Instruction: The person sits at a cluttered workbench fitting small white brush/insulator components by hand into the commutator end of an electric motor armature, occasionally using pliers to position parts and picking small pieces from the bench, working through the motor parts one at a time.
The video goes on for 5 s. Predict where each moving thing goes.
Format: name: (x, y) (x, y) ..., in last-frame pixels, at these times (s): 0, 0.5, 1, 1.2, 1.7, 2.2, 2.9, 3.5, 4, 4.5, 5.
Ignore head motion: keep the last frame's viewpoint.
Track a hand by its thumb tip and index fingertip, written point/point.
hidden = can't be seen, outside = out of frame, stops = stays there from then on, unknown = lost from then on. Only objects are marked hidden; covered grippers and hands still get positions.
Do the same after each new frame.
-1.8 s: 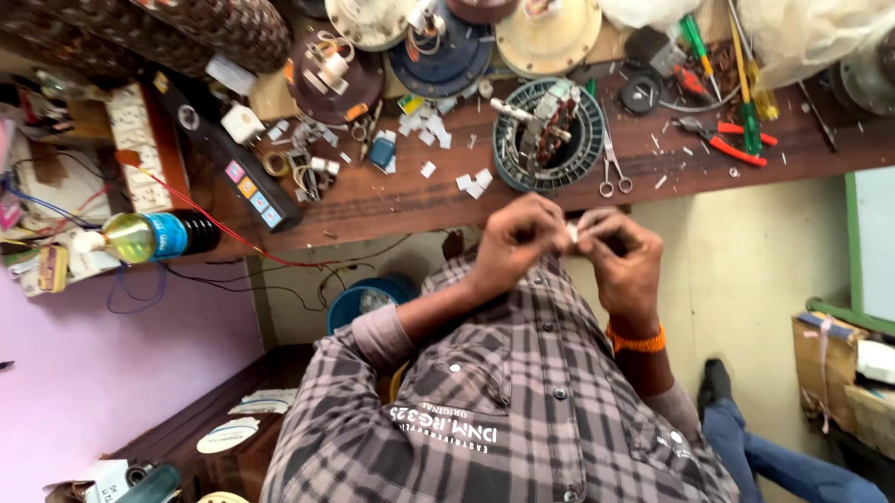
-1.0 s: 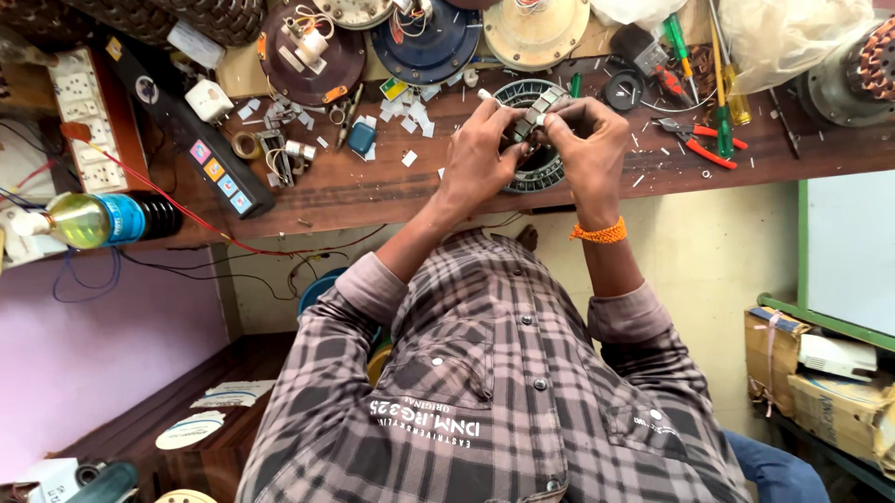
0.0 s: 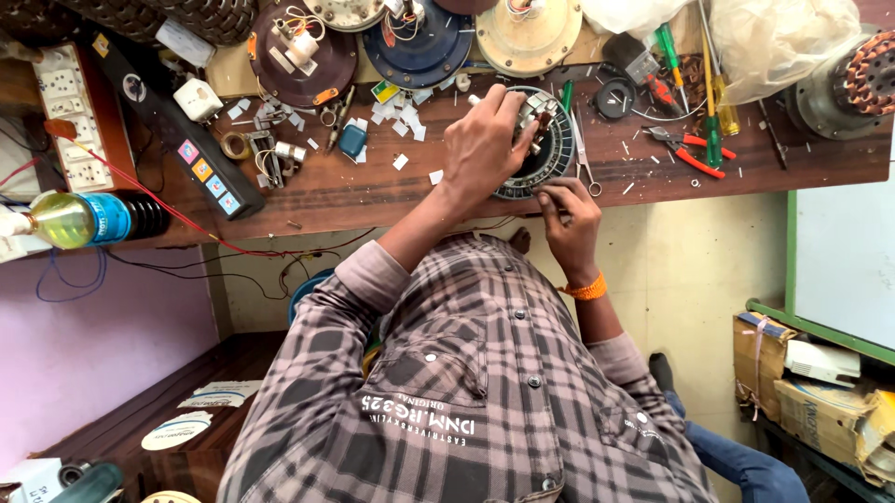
motor armature with steel shaft: (530, 120) (531, 145) (540, 133) stops
small white insulation paper piece: (448, 188) (448, 188) (448, 188) (448, 188) (448, 188) (448, 188) (453, 220) (491, 235) (522, 222) (560, 205) (751, 236)
left hand: (537, 125)/(522, 101) (531, 160)/(524, 123) (548, 137)/(532, 114) (495, 145)/(483, 123) (447, 168)/(438, 152) (446, 184)/(441, 180) (455, 222)/(455, 205) (488, 233)/(489, 229) (517, 232)/(516, 221) (554, 218)/(548, 205) (547, 175)/(543, 172)
right hand: (541, 192)/(536, 187) (571, 172)/(566, 161) (589, 195)/(583, 188) (575, 217)/(569, 210) (520, 248)/(518, 242) (474, 220)/(474, 212) (451, 215)/(448, 195) (500, 234)/(500, 229) (530, 226)/(531, 217) (563, 204)/(565, 200) (736, 222)/(739, 222)

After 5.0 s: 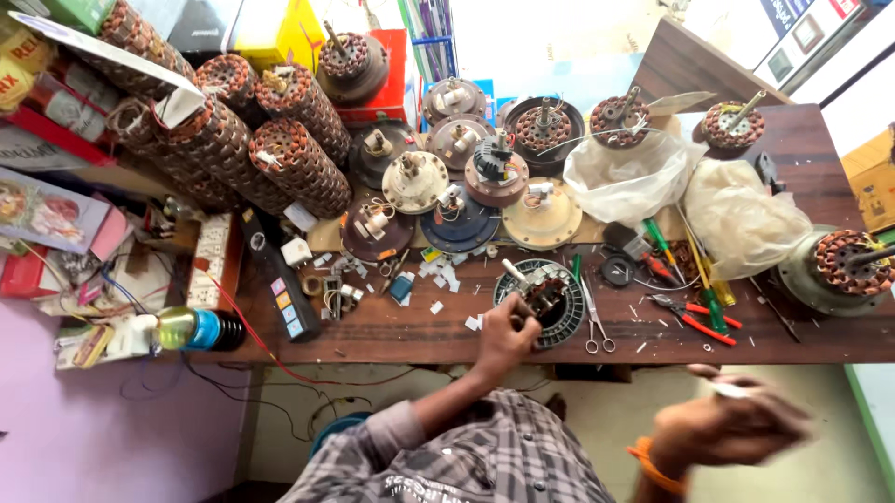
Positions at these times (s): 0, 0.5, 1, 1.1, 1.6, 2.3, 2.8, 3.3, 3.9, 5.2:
small white insulation paper piece: (729, 390) (593, 345) (584, 347) (583, 346) (581, 344) (581, 346) (594, 359) (585, 360) (551, 366) (566, 374)
left hand: (552, 328)/(548, 326) (588, 358)/(591, 346) (580, 359)/(580, 344) (580, 356)/(580, 342) (577, 355)/(581, 339) (574, 357)/(578, 339) (562, 353)/(573, 340) (566, 347)/(575, 343) (543, 363)/(543, 361) (556, 374)/(562, 370)
right hand: (713, 376)/(720, 378) (602, 343)/(607, 334) (594, 349)/(596, 339) (592, 351)/(595, 339) (593, 353)/(596, 341) (588, 355)/(595, 343) (605, 365)/(608, 340) (601, 359)/(587, 349) (559, 374)/(566, 361) (570, 375)/(575, 370)

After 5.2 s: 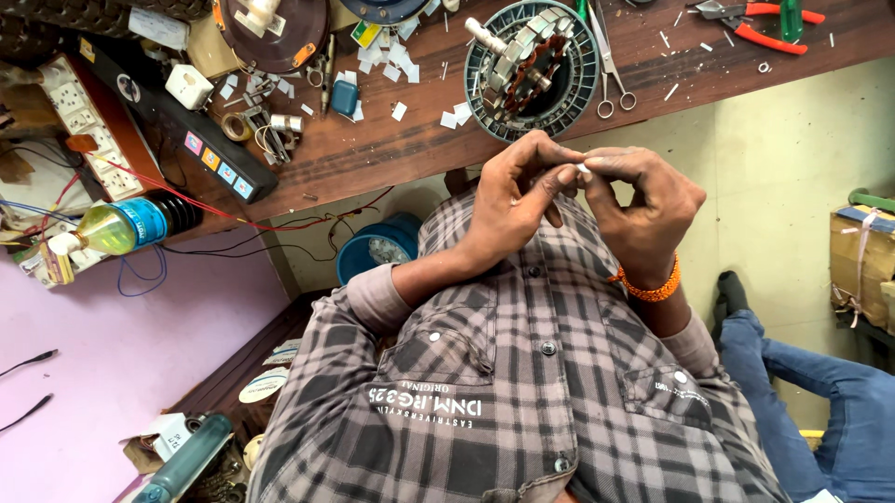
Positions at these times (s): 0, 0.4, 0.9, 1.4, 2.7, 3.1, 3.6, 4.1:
small white insulation paper piece: (583, 169) (583, 163) (589, 169) (591, 177) (566, 178) (552, 168) (515, 158) (524, 153)
left hand: (569, 170)/(577, 161) (572, 168)/(572, 163) (577, 172)/(578, 162) (581, 178)/(581, 173) (559, 195)/(556, 177) (537, 168)/(543, 158) (503, 161)/(494, 151) (520, 161)/(516, 147)
right hand: (588, 165)/(595, 160) (585, 164)/(596, 152) (587, 161)/(596, 154) (593, 162)/(601, 164) (579, 161)/(570, 162) (563, 152)/(566, 150) (519, 158)/(526, 145) (532, 147)/(532, 143)

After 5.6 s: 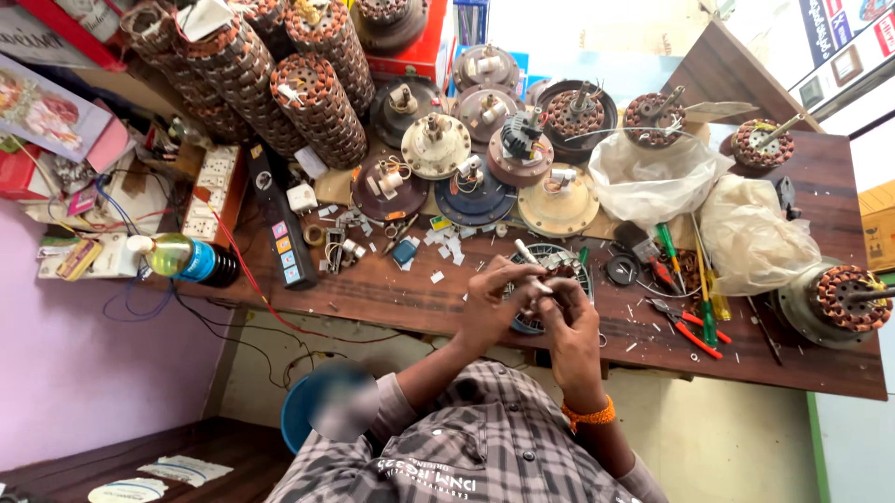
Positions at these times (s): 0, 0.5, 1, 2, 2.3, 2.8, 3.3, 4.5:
small white insulation paper piece: (541, 286) (553, 307) hidden hidden hidden hidden hidden hidden
left hand: (536, 293)/(541, 271) (543, 302)/(540, 297) (554, 443)/(563, 456) (553, 386)/(576, 406) (583, 397)/(575, 386) (540, 359)/(538, 332) (494, 358)/(488, 346) (568, 459)/(576, 432)
right hand: (550, 297)/(545, 292) (561, 305)/(557, 301) (535, 314)/(525, 315) (553, 297)/(536, 304) (577, 306)/(563, 302) (553, 324)/(549, 316) (737, 490)/(718, 476) outside

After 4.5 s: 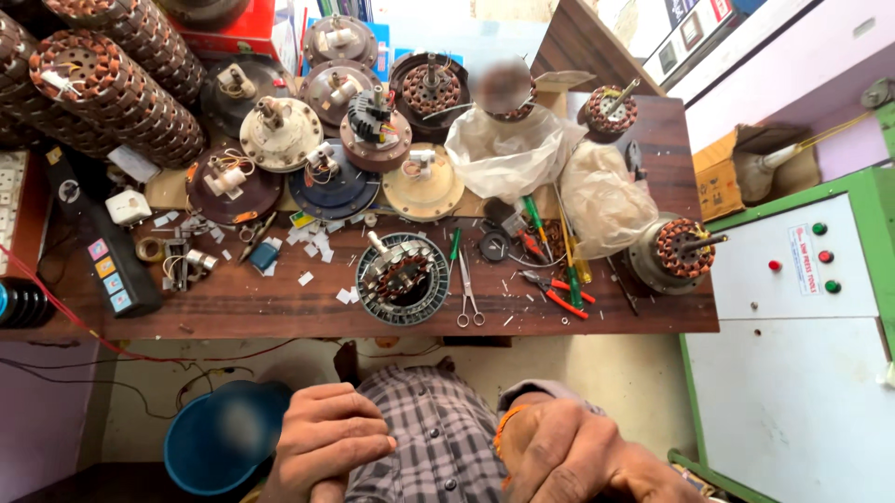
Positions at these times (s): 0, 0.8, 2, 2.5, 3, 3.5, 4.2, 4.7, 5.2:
small white insulation paper piece: hidden (437, 339) (390, 339) (379, 329) (367, 328) (356, 326) (358, 320) stops
steel scissors: (467, 289) (467, 289) (465, 318) (476, 356) (386, 370) (377, 364) (378, 360) (377, 355) (385, 355)
left hand: (345, 483)/(385, 439) (432, 345)/(430, 334) (385, 344)/(384, 328) (370, 325)/(374, 313) (358, 322)/(358, 316) (349, 318)/(347, 314) (350, 313)/(347, 309) stops
right hand: (660, 493)/outside (443, 352)/(445, 341) (461, 332)/(477, 307) (438, 408)/(433, 376) (384, 464)/(374, 418) (374, 449)/(372, 422) (378, 448)/(376, 418) (384, 445)/(383, 419) (392, 446)/(392, 422)

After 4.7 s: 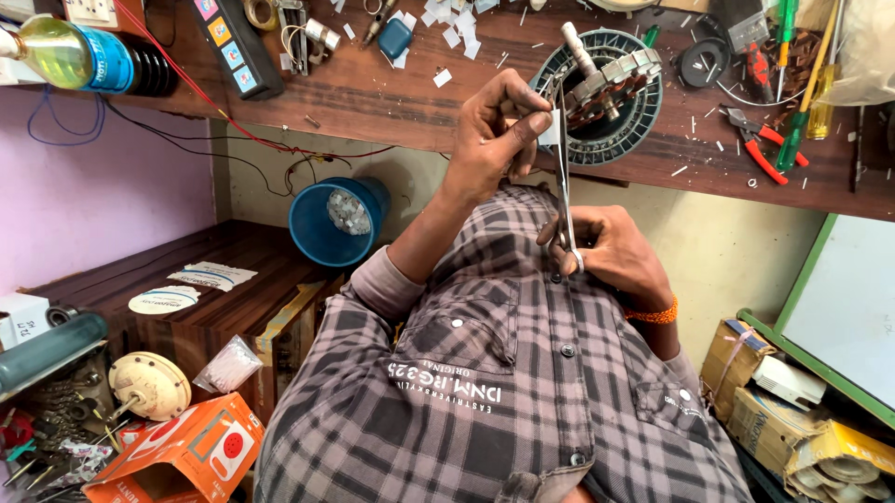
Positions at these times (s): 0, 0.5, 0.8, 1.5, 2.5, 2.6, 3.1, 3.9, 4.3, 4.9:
small white insulation paper piece: (550, 129) (554, 133) (556, 134) (572, 140) (576, 131) (561, 117) (543, 132) (560, 179) (562, 199) (584, 134)
steel scissors: (562, 179) (564, 181) (566, 181) (579, 185) (641, 186) (699, 156) (651, 132) (698, 128) stops
left hand: (543, 117)/(538, 110) (548, 120)/(542, 113) (551, 123)/(545, 116) (571, 126)/(564, 121) (567, 117)/(565, 113) (555, 107)/(556, 99) (536, 137)/(533, 129) (555, 178)/(557, 168) (559, 204)/(549, 196) (562, 129)/(565, 110)
right hand: (551, 271)/(545, 244) (552, 271)/(550, 247) (556, 271)/(552, 247) (571, 273)/(567, 250) (616, 237)/(611, 227) (647, 197)/(644, 191) (637, 141)/(654, 129) (571, 174)/(575, 166) (573, 194)/(577, 188) (585, 147)/(590, 145)

